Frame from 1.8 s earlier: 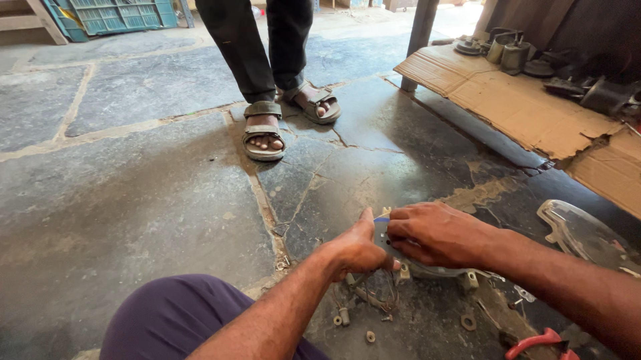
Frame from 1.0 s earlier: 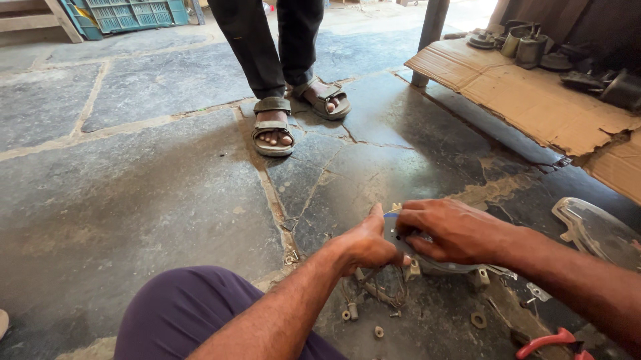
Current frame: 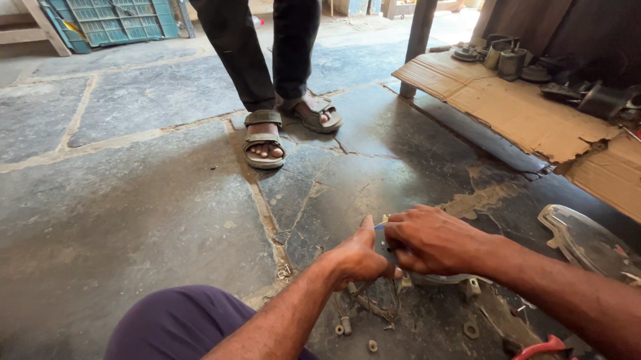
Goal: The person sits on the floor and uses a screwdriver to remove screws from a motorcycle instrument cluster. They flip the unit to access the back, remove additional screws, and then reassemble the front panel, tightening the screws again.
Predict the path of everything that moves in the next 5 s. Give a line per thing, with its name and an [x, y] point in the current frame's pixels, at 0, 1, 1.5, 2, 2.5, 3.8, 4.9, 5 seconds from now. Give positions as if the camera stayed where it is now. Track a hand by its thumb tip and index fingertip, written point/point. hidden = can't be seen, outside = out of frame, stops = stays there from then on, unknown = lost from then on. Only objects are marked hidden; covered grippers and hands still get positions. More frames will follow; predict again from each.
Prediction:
grey instrument cluster with blue stripe: [436, 256] [437, 258] [438, 258] [438, 258] [434, 259] [423, 245] [429, 246] [433, 247]
green-handled screwdriver: hidden hidden hidden hidden hidden outside [558, 257] [568, 249]
left hand: [400, 275]/[359, 216] [400, 276]/[361, 216] [402, 276]/[362, 215] [403, 275]/[364, 215] [399, 277]/[361, 217] [389, 259]/[364, 214] [400, 270]/[372, 212] [401, 270]/[375, 211]
right hand: [403, 253]/[403, 246] [400, 257]/[400, 252] [402, 258]/[401, 254] [402, 258]/[401, 252] [400, 263]/[399, 253] [437, 333]/[438, 326] [567, 290]/[558, 251] [575, 286]/[571, 243]

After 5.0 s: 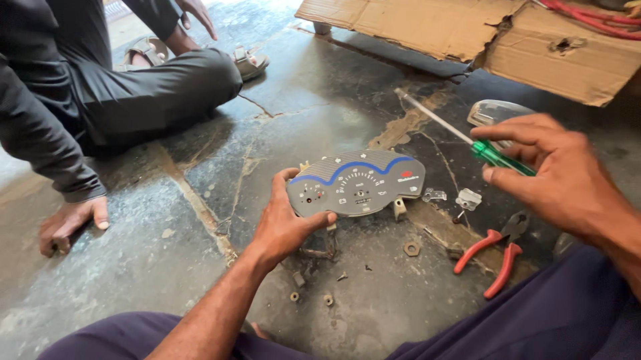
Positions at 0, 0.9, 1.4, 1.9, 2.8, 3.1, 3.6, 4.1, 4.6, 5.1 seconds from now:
grey instrument cluster with blue stripe: [357, 185] [357, 184] [355, 183] [356, 183] [352, 180] stops
green-handled screwdriver: [469, 142] [439, 169] [436, 166] [432, 164] [401, 134] [391, 135] [385, 128] [383, 130] [383, 126] [386, 123]
left hand: [331, 218]/[292, 169] [331, 215]/[296, 166] [330, 216]/[297, 166] [331, 216]/[297, 166] [323, 214]/[290, 164] [320, 215]/[289, 163] [319, 211]/[288, 163] [323, 211]/[289, 160] stops
right hand: [483, 175]/[470, 135] [458, 153]/[494, 125] [455, 153]/[491, 128] [446, 152]/[477, 122] [402, 116]/[432, 116] [396, 127]/[401, 112] [382, 103]/[421, 100] [366, 113]/[376, 88] [367, 119]/[369, 97] [373, 102]/[389, 82]

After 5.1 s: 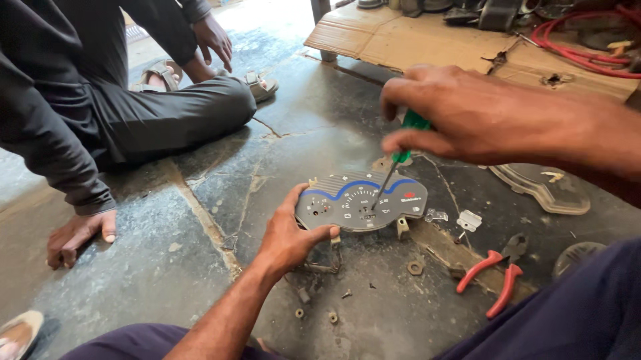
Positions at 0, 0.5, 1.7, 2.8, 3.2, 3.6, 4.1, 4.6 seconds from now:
green-handled screwdriver: [400, 157] [403, 164] [420, 167] [406, 172] [404, 171] [384, 169] [385, 159] [401, 163]
right hand: [389, 139]/[402, 121] [401, 158]/[401, 138] [413, 160]/[415, 127] [407, 166]/[414, 151] [399, 160]/[413, 151] [382, 176]/[376, 154] [371, 149]/[378, 120] [396, 146]/[408, 135]

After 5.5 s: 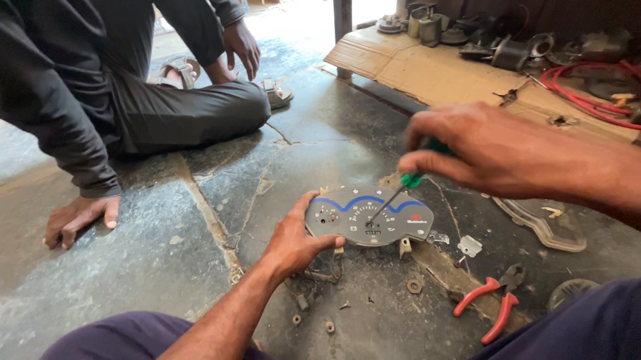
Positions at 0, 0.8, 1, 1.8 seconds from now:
left hand: [341, 244]/[314, 191] [344, 245]/[318, 192] [349, 227]/[311, 192] [353, 229]/[312, 195]
right hand: [409, 164]/[423, 156] [405, 181]/[404, 138] [402, 171]/[418, 161] [420, 188]/[411, 160]

